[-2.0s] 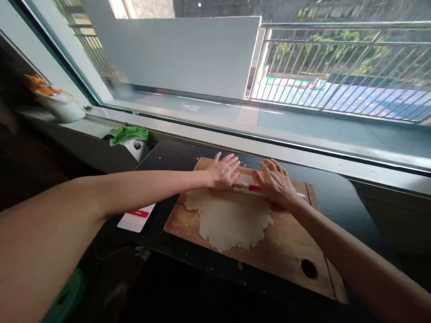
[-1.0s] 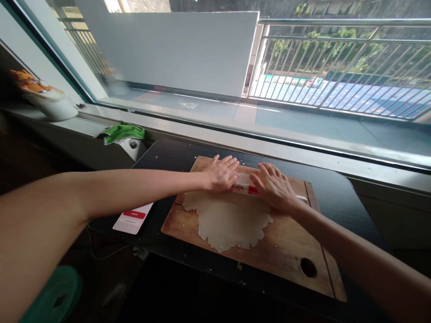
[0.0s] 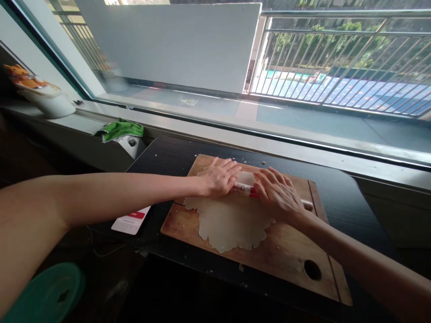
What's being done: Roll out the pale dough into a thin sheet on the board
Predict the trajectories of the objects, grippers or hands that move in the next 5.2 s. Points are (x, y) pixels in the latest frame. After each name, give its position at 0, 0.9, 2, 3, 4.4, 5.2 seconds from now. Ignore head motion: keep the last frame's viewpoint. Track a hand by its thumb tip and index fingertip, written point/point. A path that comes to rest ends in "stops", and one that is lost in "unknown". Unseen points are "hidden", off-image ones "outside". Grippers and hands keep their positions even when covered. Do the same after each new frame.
wooden rolling pin with red and white label: (249, 190) (249, 189) (246, 202) (256, 211) (263, 207) (259, 194)
left hand: (237, 174)/(242, 164) (236, 173)/(239, 162) (221, 195)/(228, 181) (247, 196)/(251, 177) (250, 198)/(250, 179) (248, 175)/(245, 161)
right hand: (256, 177)/(254, 170) (255, 178)/(253, 172) (260, 209)/(258, 191) (267, 196)/(266, 185) (277, 193)/(273, 187) (278, 176)/(280, 168)

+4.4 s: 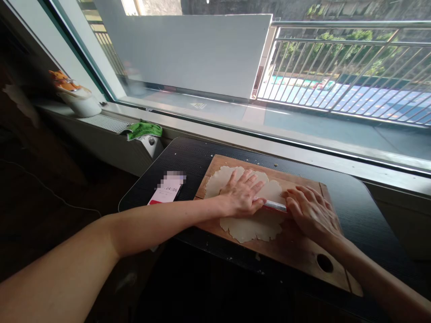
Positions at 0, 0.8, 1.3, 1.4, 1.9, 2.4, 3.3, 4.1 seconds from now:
wooden rolling pin with red and white label: (275, 206) (272, 194) (272, 198) (276, 205) (274, 202) (274, 202) (274, 198) (270, 182)
left hand: (265, 196)/(264, 180) (262, 176)/(258, 164) (261, 180)/(259, 167) (264, 194)/(263, 178) (268, 200)/(264, 179) (263, 192)/(263, 178) (265, 187)/(263, 173) (259, 160)/(257, 153)
right hand: (289, 194)/(284, 189) (290, 178)/(292, 171) (290, 183)/(290, 176) (291, 193)/(286, 186) (293, 192)/(287, 185) (292, 192)/(286, 184) (289, 185)/(285, 183) (288, 166)/(291, 161)

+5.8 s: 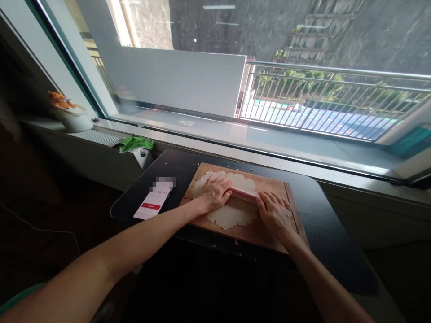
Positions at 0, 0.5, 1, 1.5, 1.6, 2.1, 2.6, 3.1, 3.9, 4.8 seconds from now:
wooden rolling pin with red and white label: (245, 196) (243, 209) (239, 204) (229, 200) (228, 195) (228, 194) (227, 194) (228, 190) stops
left hand: (230, 192)/(233, 185) (223, 210)/(228, 205) (228, 189)/(223, 194) (223, 183)/(223, 177) (225, 177)/(223, 171) (223, 176)/(221, 169) (222, 177)/(221, 169) (222, 172)/(220, 166) (225, 176)/(225, 173) (224, 176)/(224, 170)
right hand: (260, 199)/(258, 194) (262, 222)/(259, 209) (258, 191)/(255, 196) (242, 188)/(239, 186) (241, 182)/(239, 182) (239, 182)/(239, 179) (239, 183)/(240, 179) (240, 179)/(242, 173) (240, 183)/(241, 177) (241, 179)/(241, 178)

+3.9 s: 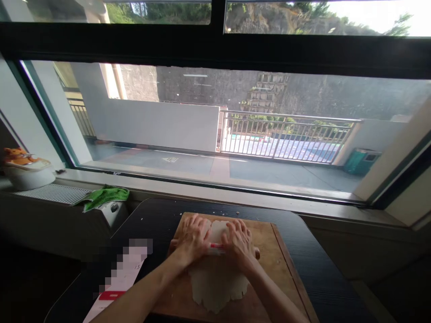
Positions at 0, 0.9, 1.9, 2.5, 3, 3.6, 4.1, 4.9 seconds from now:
wooden rolling pin with red and white label: (215, 248) (216, 244) (215, 239) (216, 244) (216, 241) (217, 233) (217, 230) (219, 254)
left hand: (209, 227)/(209, 222) (209, 226)/(208, 217) (207, 217)/(209, 213) (210, 233)/(211, 224) (211, 226)/(211, 219) (209, 219)/(210, 212) (211, 218)/(210, 213) (205, 248)/(205, 237)
right hand: (226, 232)/(226, 224) (227, 228)/(226, 225) (223, 223)/(224, 218) (225, 232)/(224, 229) (223, 226)/(223, 226) (225, 220)/(226, 214) (225, 219)/(224, 215) (232, 255)/(231, 245)

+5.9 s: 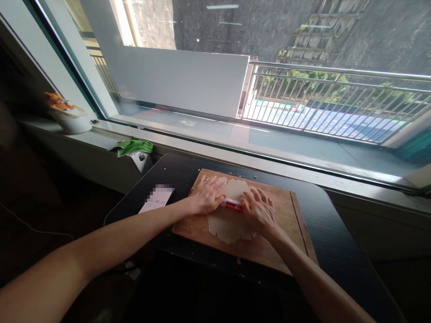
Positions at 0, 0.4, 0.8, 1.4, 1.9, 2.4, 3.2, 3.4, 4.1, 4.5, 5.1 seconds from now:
wooden rolling pin with red and white label: (232, 204) (232, 195) (232, 196) (232, 191) (232, 194) (234, 200) (233, 191) (234, 206) (237, 215) (285, 197) (286, 197)
left hand: (224, 195)/(226, 184) (228, 179)/(224, 173) (226, 182)/(226, 175) (225, 176)/(223, 169) (226, 181)/(224, 177) (226, 188)/(226, 180) (227, 178)/(224, 171) (225, 197)/(225, 185) (216, 214)/(223, 203) (204, 186)/(197, 186) (212, 187)/(213, 183)
right hand: (243, 198)/(243, 193) (242, 182)/(244, 181) (240, 188)/(242, 182) (239, 182)/(242, 176) (238, 187)/(237, 191) (250, 193)/(250, 189) (248, 182)/(252, 177) (249, 206)/(252, 192) (257, 227)/(252, 225) (296, 216)/(297, 213) (297, 219)/(299, 216)

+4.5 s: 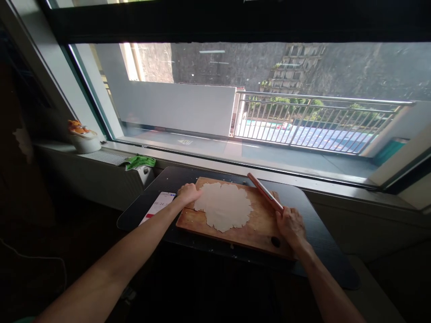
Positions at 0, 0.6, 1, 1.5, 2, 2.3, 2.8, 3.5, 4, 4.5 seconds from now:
wooden rolling pin with red and white label: (269, 196) (269, 196) (270, 196) (268, 196) (269, 197) (268, 196) (261, 191) (234, 203) (234, 193) (234, 192)
pale dough sheet: (224, 205) (226, 206) (222, 200) (221, 198) (220, 196) (230, 204) (229, 210) (228, 218) stops
left hand: (201, 190)/(196, 192) (209, 191)/(209, 188) (236, 199)/(234, 189) (241, 220)/(241, 212) (236, 200)/(237, 200) (240, 218)/(240, 220) (223, 219)/(225, 222) (228, 190)/(227, 182) (229, 184)/(227, 184) (229, 182)/(227, 177)
right hand: (278, 210)/(279, 209) (279, 212)/(281, 211) (279, 212)/(282, 210) (279, 212)/(282, 212) (279, 213)/(281, 212) (279, 212)/(281, 211) (274, 208)/(273, 200) (246, 190)/(246, 190) (241, 181)/(244, 182) (240, 182)/(244, 179)

